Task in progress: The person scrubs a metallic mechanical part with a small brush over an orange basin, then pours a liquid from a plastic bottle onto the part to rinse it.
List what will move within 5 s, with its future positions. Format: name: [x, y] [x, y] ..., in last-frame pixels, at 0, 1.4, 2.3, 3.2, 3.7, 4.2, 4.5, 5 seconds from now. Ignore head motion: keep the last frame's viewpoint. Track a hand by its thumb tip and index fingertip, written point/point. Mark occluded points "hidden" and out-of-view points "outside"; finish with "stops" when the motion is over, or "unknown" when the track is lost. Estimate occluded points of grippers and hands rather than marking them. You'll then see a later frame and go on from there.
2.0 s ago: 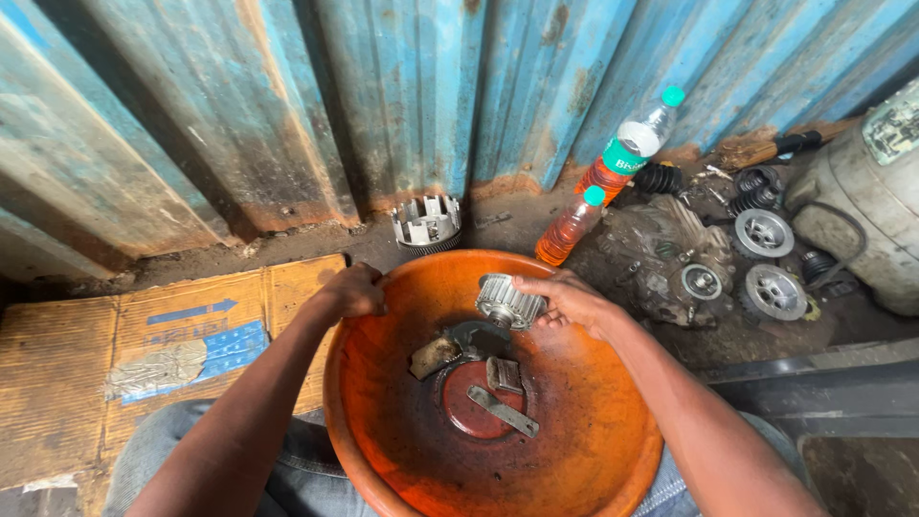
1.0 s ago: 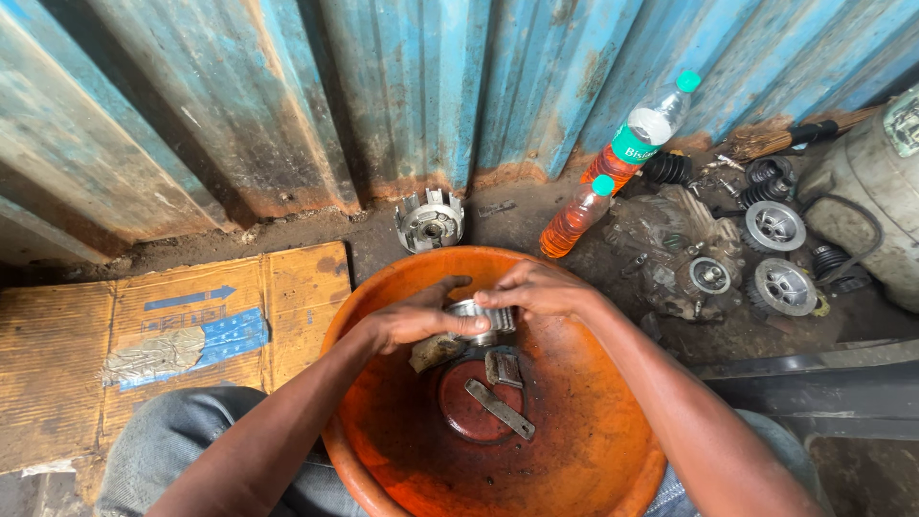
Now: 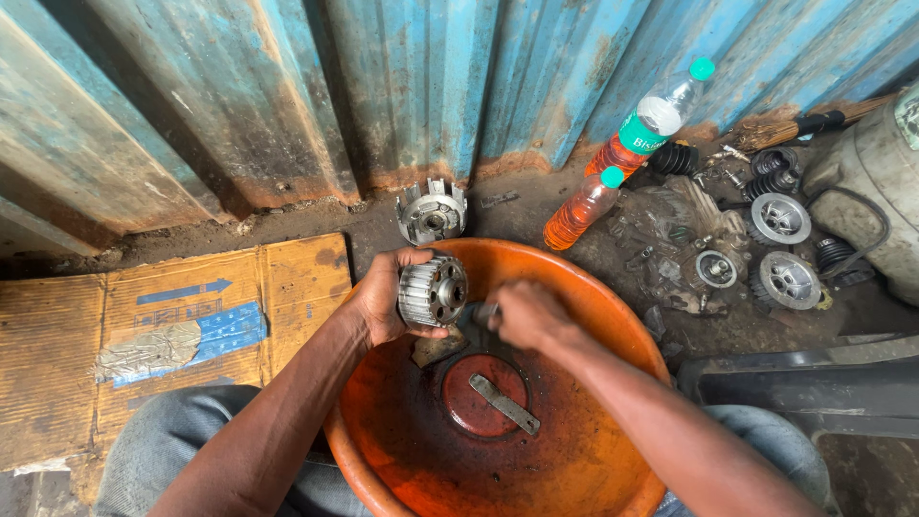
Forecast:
ribbed metal clutch hub: [432, 292] [439, 299] [441, 311] [440, 300] [438, 297] [430, 293] [436, 295] [442, 314]
small flat brush: [487, 314] [472, 276] [459, 305] [472, 279] [491, 277] [482, 328] [483, 270] [445, 296]
left hand: [425, 252]/[451, 265] [430, 261]/[452, 282] [442, 270]/[461, 294] [436, 262]/[463, 278] [432, 257]/[451, 269] [422, 253]/[447, 273] [429, 259]/[447, 280] [445, 272]/[457, 298]
right hand: [510, 323]/[492, 312] [472, 286]/[479, 278] [492, 295]/[468, 295] [490, 283]/[480, 272] [502, 285]/[500, 274] [498, 334]/[492, 326] [474, 276]/[496, 254] [451, 314]/[465, 307]

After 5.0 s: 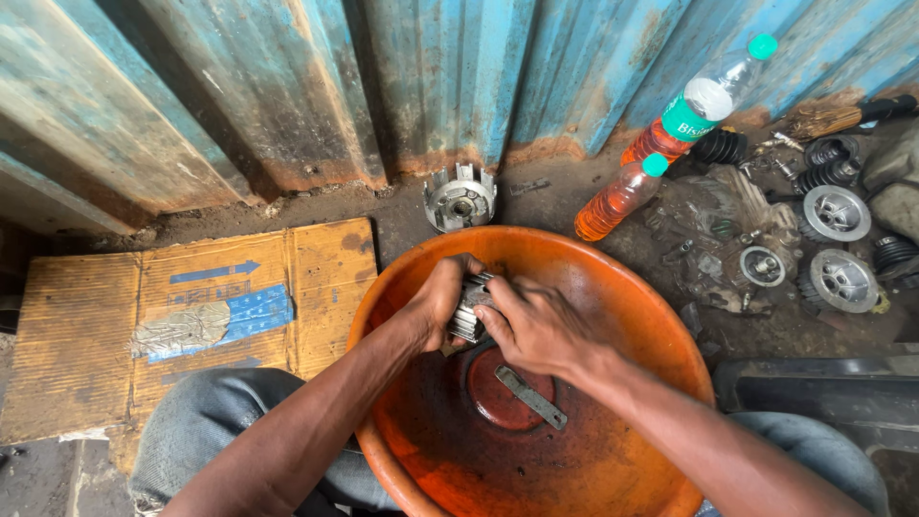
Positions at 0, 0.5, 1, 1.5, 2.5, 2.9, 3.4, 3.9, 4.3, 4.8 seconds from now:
ribbed metal clutch hub: [471, 307] [464, 290] [470, 294] [463, 290] [476, 299] [472, 298] [475, 297] [466, 286] [466, 278] [470, 289]
small flat brush: [478, 290] [473, 312] [475, 319] [490, 319] [504, 281] [498, 295] [515, 272] [523, 258] [510, 283] [508, 294]
left hand: [476, 264]/[487, 291] [453, 249]/[485, 275] [460, 252]/[492, 278] [456, 250]/[483, 276] [468, 256]/[498, 282] [465, 254]/[496, 276] [464, 249]/[500, 274] [453, 244]/[492, 262] [448, 240]/[483, 250] [461, 253]/[485, 269]
right hand: [482, 309]/[496, 301] [477, 326]/[489, 315] [485, 333]/[491, 319] [497, 326]/[507, 319] [535, 290]/[513, 282] [526, 299]/[520, 295] [554, 278]/[533, 269] [537, 264]/[544, 267] [501, 287]/[498, 285] [499, 302]/[494, 302]

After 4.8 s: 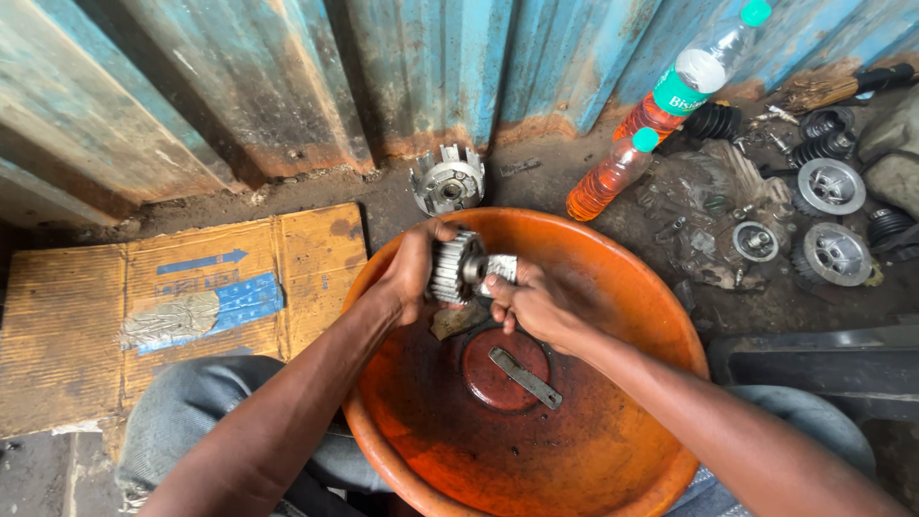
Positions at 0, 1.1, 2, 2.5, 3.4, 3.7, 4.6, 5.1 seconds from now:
ribbed metal clutch hub: [458, 267] [461, 268] [449, 261] [457, 275] [456, 245] [452, 276] [457, 239] [460, 279]
small flat brush: [498, 271] [505, 267] [506, 268] [481, 264] [487, 281] [487, 261] [487, 279] [487, 257]
left hand: [448, 230]/[473, 246] [458, 230]/[479, 249] [438, 221]/[466, 236] [457, 228]/[478, 254] [441, 230]/[456, 195] [454, 234]/[477, 255] [444, 234]/[453, 191] [460, 230]/[472, 233]
right hand: [489, 280]/[484, 280] [493, 268]/[492, 277] [523, 276]/[510, 267] [513, 264]/[491, 245] [486, 268]/[483, 291] [503, 276]/[507, 278] [491, 266]/[492, 285] [483, 264]/[489, 271]

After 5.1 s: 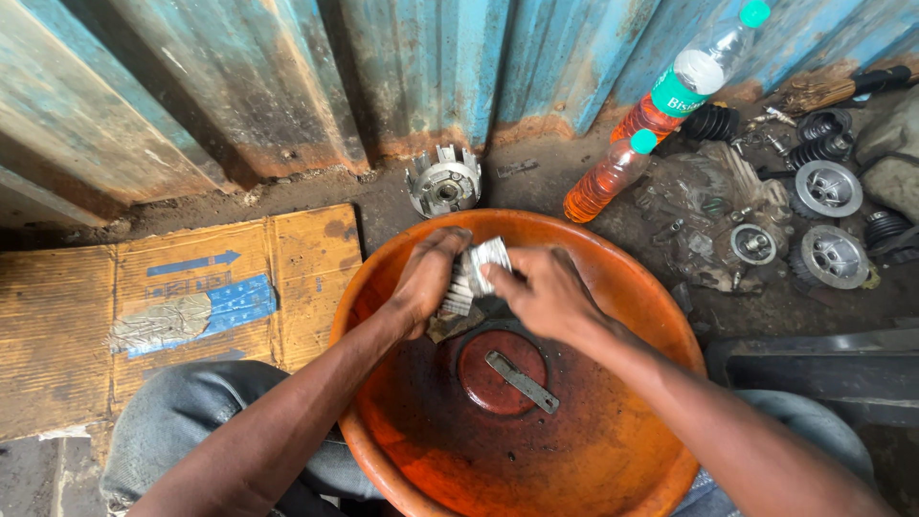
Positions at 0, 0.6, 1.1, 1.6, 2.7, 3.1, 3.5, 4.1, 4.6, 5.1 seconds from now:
ribbed metal clutch hub: [461, 284] [461, 287] [477, 274] [449, 256] [455, 269] [458, 271] [469, 306] [479, 324] stops
small flat brush: [488, 263] [480, 255] [515, 298] [517, 279] [491, 298] [523, 266] [521, 267] [487, 272] stops
left hand: [462, 235]/[473, 237] [457, 233]/[474, 256] [458, 232]/[484, 247] [421, 246]/[460, 225] [431, 251]/[459, 243] [423, 255]/[466, 237] [446, 308]/[496, 270] [463, 326]/[494, 295] [463, 322]/[493, 274] [466, 321]/[499, 260]
right hand: [484, 269]/[490, 277] [482, 252]/[489, 265] [523, 301]/[533, 298] [519, 287]/[515, 265] [508, 308]/[494, 288] [518, 285]/[512, 270] [507, 276]/[505, 276] [509, 281]/[501, 267] stops

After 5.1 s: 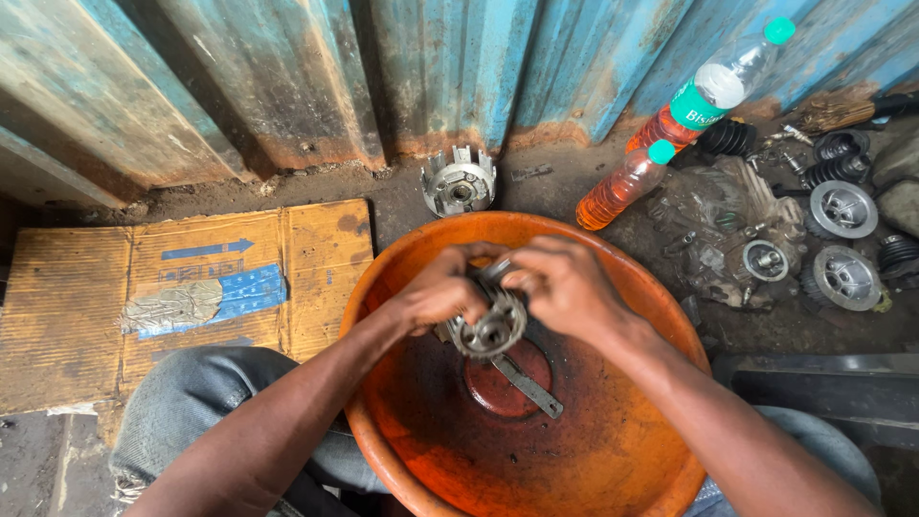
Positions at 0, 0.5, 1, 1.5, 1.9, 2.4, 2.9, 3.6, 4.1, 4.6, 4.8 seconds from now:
ribbed metal clutch hub: [487, 319] [482, 302] [466, 275] [476, 288] [464, 294] [467, 283] [467, 282] [461, 300] [467, 298] [465, 295] [467, 314]
small flat brush: [494, 271] [529, 269] [538, 271] [534, 276] [466, 292] [468, 284] [461, 287] [527, 283] [526, 269] [505, 277] [475, 292]
left hand: [472, 319]/[508, 261] [461, 298]/[490, 240] [447, 264]/[463, 238] [469, 267]/[481, 264] [478, 262]/[483, 270] [477, 266]/[484, 265] [477, 262]/[484, 265] [463, 254]/[474, 268] [471, 243]/[484, 263] [477, 249]/[489, 262] [483, 270]/[490, 279]
right hand: [515, 281]/[510, 267] [530, 278]/[530, 267] [535, 276]/[538, 268] [532, 284]/[541, 274] [465, 301]/[474, 287] [467, 298]/[484, 292] [465, 308]/[480, 304] [537, 291]/[544, 280] [535, 288]/[532, 268] [532, 278]/[522, 274] [510, 299]/[484, 283]

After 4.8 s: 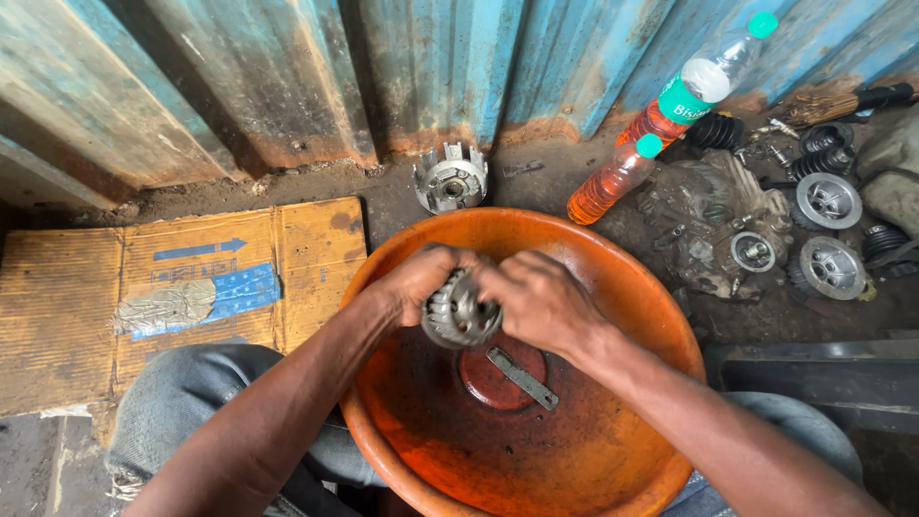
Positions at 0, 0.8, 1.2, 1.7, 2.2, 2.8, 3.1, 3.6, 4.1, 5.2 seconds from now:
ribbed metal clutch hub: [461, 310] [462, 263] [460, 280] [452, 288] [465, 275] [456, 286] [464, 293] [467, 304] [464, 312] [466, 275]
small flat brush: [468, 289] [472, 297] [493, 274] [471, 316] [477, 284] [522, 268] [514, 299] [492, 272] [470, 265] [496, 289]
left hand: [476, 267]/[483, 276] [455, 216]/[463, 219] [477, 229]/[474, 230] [468, 227]/[471, 248] [465, 214]/[464, 227] [468, 242]/[475, 253] [478, 253]/[487, 258] [483, 247]/[483, 267] [478, 227]/[486, 264] [460, 221]/[465, 245]
right hand: [503, 295]/[478, 279] [465, 299]/[472, 327] [488, 268]/[492, 302] [491, 323]/[507, 318] [476, 297]/[490, 308] [538, 280]/[561, 286] [515, 303]/[537, 303] [497, 277]/[498, 270] [475, 291]/[478, 275] [497, 275]/[498, 305]

